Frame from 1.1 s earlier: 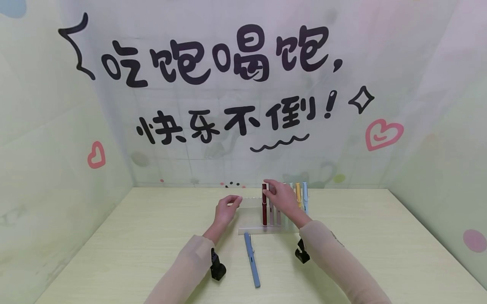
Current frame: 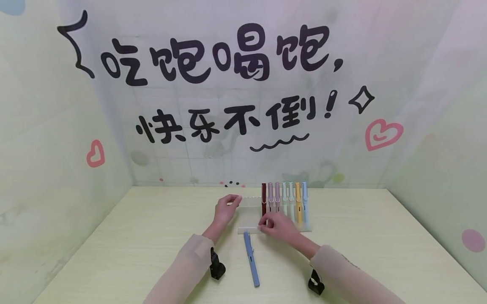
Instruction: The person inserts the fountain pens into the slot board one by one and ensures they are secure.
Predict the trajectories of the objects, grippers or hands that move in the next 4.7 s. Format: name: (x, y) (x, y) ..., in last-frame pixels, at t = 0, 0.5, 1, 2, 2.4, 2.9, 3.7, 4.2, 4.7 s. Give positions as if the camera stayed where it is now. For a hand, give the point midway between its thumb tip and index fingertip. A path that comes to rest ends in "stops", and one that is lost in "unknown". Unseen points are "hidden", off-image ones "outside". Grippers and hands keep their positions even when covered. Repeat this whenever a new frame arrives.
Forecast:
slate blue fountain pen: (252, 259) (252, 259) (255, 263) (276, 255) (273, 257) (272, 252) (267, 230) (261, 209) (260, 201)
right hand: (252, 226) (244, 240) (243, 242) (252, 234) (252, 234) (253, 228) (255, 205) (254, 185) (254, 182)

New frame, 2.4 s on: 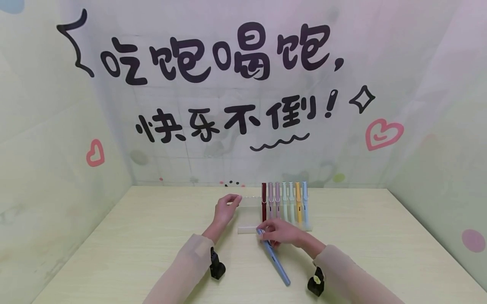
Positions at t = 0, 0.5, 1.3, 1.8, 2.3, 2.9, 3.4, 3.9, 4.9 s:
slate blue fountain pen: (273, 257) (272, 251) (267, 230) (261, 209) (260, 201) stops
right hand: (252, 234) (253, 228) (255, 204) (254, 185) (254, 182) (250, 187) stops

